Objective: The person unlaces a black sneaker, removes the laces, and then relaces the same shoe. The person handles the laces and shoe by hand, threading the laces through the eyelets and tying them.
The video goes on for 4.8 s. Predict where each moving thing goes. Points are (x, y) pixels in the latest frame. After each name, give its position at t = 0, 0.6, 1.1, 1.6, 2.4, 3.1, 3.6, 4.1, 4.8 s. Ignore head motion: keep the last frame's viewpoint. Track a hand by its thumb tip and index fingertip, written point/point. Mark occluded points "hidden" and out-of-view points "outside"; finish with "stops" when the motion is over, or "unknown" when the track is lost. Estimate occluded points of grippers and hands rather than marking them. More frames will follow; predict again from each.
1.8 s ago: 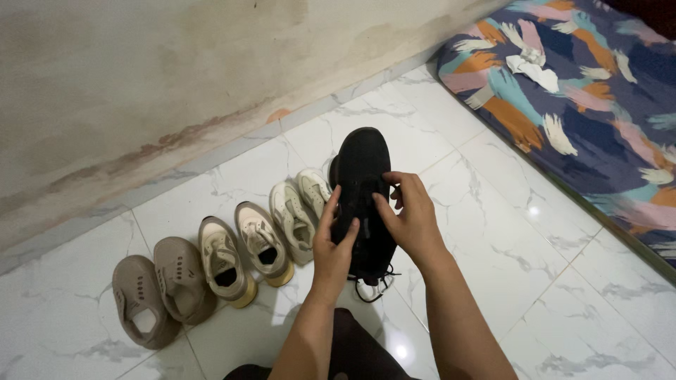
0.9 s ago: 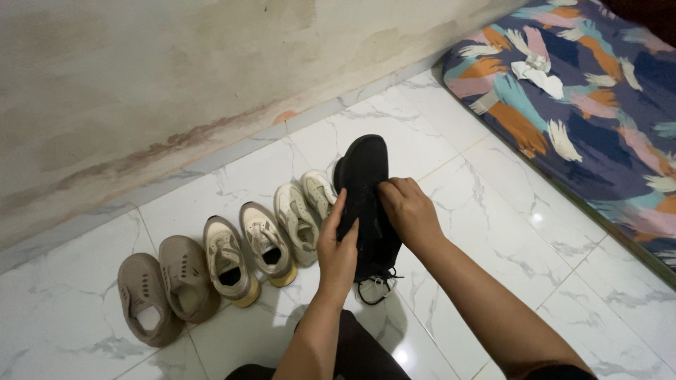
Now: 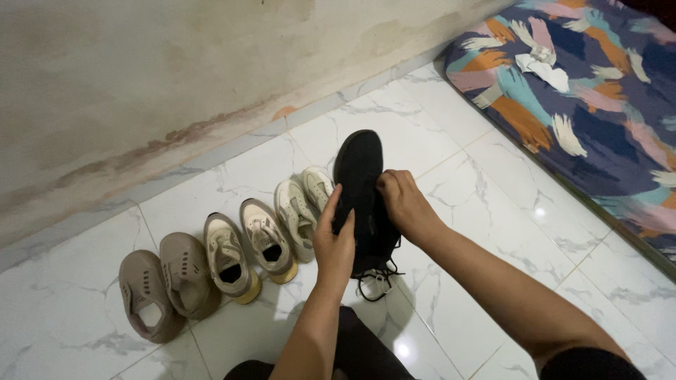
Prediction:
black sneaker: (364, 198) (368, 199) (375, 186) (370, 190) (369, 189) (370, 188) (375, 187) (367, 177) (383, 180)
black shoelace: (373, 185) (385, 190) (385, 183) (377, 186) (373, 183) (372, 185) (372, 186) (367, 179) (359, 177)
left hand: (354, 212)/(341, 184) (362, 212)/(345, 194) (364, 211)/(355, 192) (347, 207)/(344, 190) (356, 210)/(348, 191) (351, 209)/(346, 191) (345, 201)/(357, 197) (346, 184)/(347, 183) (325, 178)/(337, 172)
right hand: (382, 193)/(379, 178) (394, 200)/(394, 194) (378, 196)/(365, 190) (363, 200)/(361, 193) (369, 194)/(369, 190) (361, 204)/(362, 201) (368, 199)/(367, 194) (351, 210)/(358, 187) (396, 192)/(401, 177)

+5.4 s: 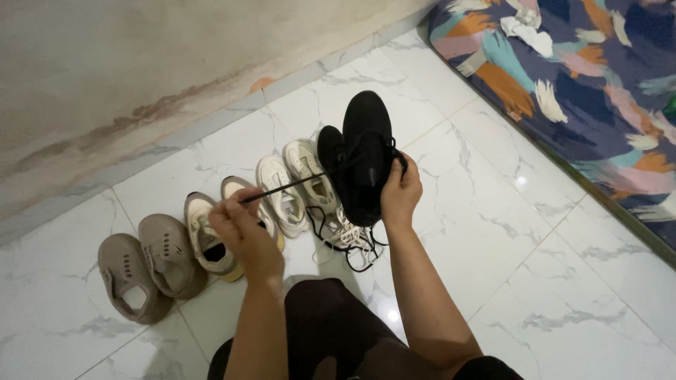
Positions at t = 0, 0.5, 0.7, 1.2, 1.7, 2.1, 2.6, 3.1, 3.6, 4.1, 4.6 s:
black sneaker: (367, 158) (361, 162) (355, 167) (354, 167) (326, 178) (312, 185) (342, 183) (347, 190) (347, 198) (358, 186) (356, 180)
black shoelace: (306, 179) (296, 174) (326, 178) (367, 164) (400, 150) (459, 161) (391, 171) (362, 168) (361, 184) (359, 155) (350, 156)
left hand: (229, 203)/(238, 200) (230, 202)/(243, 200) (317, 194)/(296, 203) (341, 202)/(313, 181) (314, 217)/(298, 204) (302, 225)/(290, 214) (327, 223)/(314, 205) (334, 224)/(321, 207) (340, 232)/(327, 219) (346, 219)/(329, 203) (342, 219)/(324, 206)
right hand: (398, 161)/(397, 153) (392, 166)/(388, 160) (385, 168)/(382, 162) (397, 163)/(368, 175) (491, 126)/(491, 130) (624, 126)/(620, 125) (383, 137)/(376, 142) (361, 168)/(360, 159) (368, 180)/(365, 173) (358, 158)/(361, 140) (352, 157)/(357, 137)

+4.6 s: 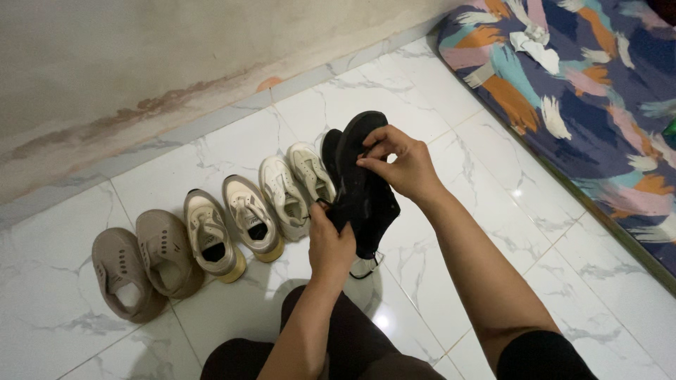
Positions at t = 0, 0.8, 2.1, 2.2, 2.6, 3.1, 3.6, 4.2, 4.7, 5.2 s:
black sneaker: (364, 186) (355, 180) (356, 208) (356, 213) (354, 214) (356, 217) (355, 217) (352, 214) stops
black shoelace: (361, 161) (374, 170) (373, 210) (373, 211) (351, 213) (326, 217) (320, 223) (315, 226) stops
left hand: (348, 224)/(330, 210) (340, 220)/(325, 205) (348, 233)/(337, 213) (349, 238)/(339, 222) (327, 217)/(331, 218) (319, 211)/(325, 223) (316, 225)/(325, 228) (363, 237)/(337, 215) (363, 212)/(354, 202) (361, 218)/(359, 210)
right hand: (363, 163)/(369, 144) (401, 176)/(402, 175) (374, 200)/(374, 205) (374, 199)/(371, 202) (379, 205)/(378, 199) (345, 236)/(355, 204) (363, 228)/(354, 203) (382, 189)/(381, 184) (381, 197)/(384, 201) (379, 200)/(373, 203)

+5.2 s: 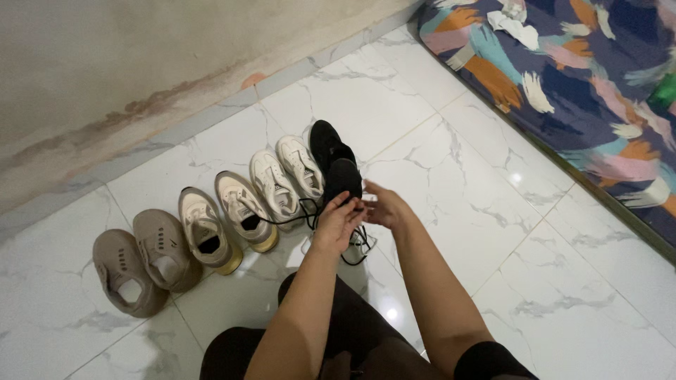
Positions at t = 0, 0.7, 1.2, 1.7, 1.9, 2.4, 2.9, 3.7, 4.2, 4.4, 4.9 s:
black sneaker: (341, 195) (342, 207) (346, 201) (346, 195) (348, 196) (351, 205) (350, 200) (349, 208) (348, 207) stops
black shoelace: (308, 213) (366, 218) (358, 204) (322, 209) (322, 211) (321, 211) (321, 205) (323, 220) stops
left hand: (352, 202)/(349, 194) (344, 223)/(344, 214) (334, 196)/(338, 195) (363, 217)/(361, 214) (369, 227)/(366, 222) (345, 209)/(337, 200) (340, 221)/(321, 210) (348, 212)/(351, 207) (350, 206)/(351, 203) (349, 205)/(349, 203) (349, 200)/(351, 201)
right hand: (370, 184)/(365, 187) (465, 146)/(483, 141) (383, 188)/(378, 197) (371, 194)/(361, 201) (367, 189)/(361, 191) (353, 193)/(352, 190) (347, 187)/(342, 184) (344, 190)/(343, 192) (350, 200)/(343, 197) (340, 196)/(340, 196) (349, 188)/(339, 187)

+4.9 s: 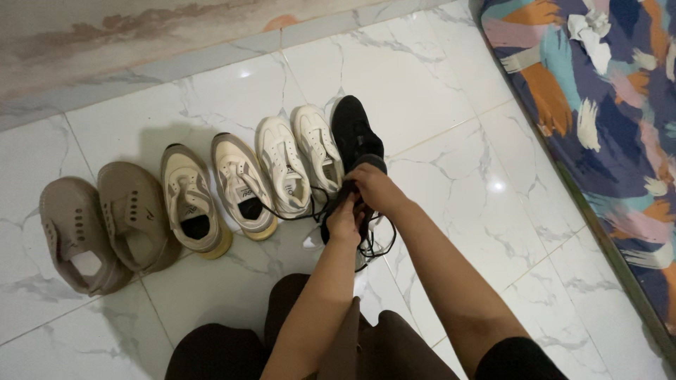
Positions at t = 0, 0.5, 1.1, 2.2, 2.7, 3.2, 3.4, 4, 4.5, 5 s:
black sneaker: (351, 198) (353, 201) (353, 205) (354, 146) (388, 184) (382, 198) (369, 213) (360, 216) (364, 205) (368, 191)
black shoelace: (322, 208) (323, 210) (328, 214) outside (307, 243) (305, 254) (298, 263) (298, 269) (381, 312) (393, 289)
left hand: (352, 195)/(353, 194) (350, 228)/(348, 229) (344, 261)/(338, 254) (344, 193)/(337, 173) (370, 232)/(376, 207) (360, 245)/(361, 216) (352, 255)/(354, 236) (341, 270)/(342, 238) (365, 260)/(371, 251) (364, 252)/(367, 239)
right hand: (358, 185)/(348, 180) (364, 186)/(351, 179) (342, 237)/(346, 240) outside (383, 226)/(403, 209) (382, 247)/(397, 238) (374, 278)/(384, 271) outside/(374, 378) (409, 308)/(394, 286) (415, 271)/(387, 269)

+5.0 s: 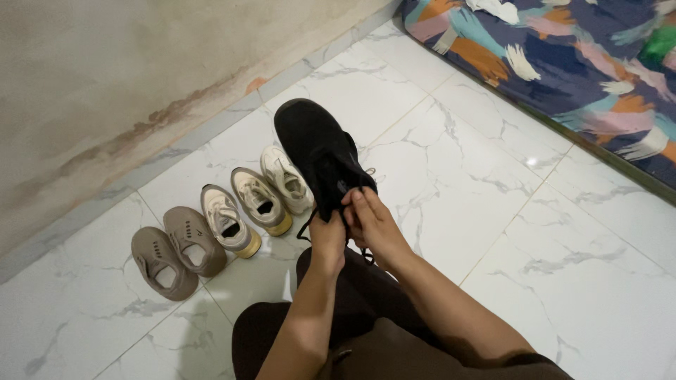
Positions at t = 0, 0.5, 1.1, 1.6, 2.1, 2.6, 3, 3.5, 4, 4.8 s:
black sneaker: (322, 159) (327, 155) (321, 144) (319, 152) (328, 150) (317, 152) (312, 154) (303, 147) (283, 158) (287, 159)
black shoelace: (349, 211) (345, 199) (333, 177) (331, 179) (335, 175) (305, 212) (330, 182) (349, 205) (360, 217) (349, 257)
left hand: (338, 207)/(341, 199) (340, 201)/(338, 185) (335, 188)/(332, 173) (340, 195)/(339, 182) (344, 195)/(343, 185) (335, 194)/(334, 182) (330, 198)/(334, 191) (325, 189)/(328, 181) (307, 202)/(308, 194) (310, 200)/(313, 195)
right hand: (356, 191)/(342, 201) (357, 181)/(347, 178) (341, 161)/(331, 163) (337, 158)/(329, 160) (343, 149)/(335, 150) (346, 156)/(346, 149) (342, 172)/(344, 167) (361, 197)/(355, 207) (406, 182)/(407, 184) (373, 268)/(376, 275)

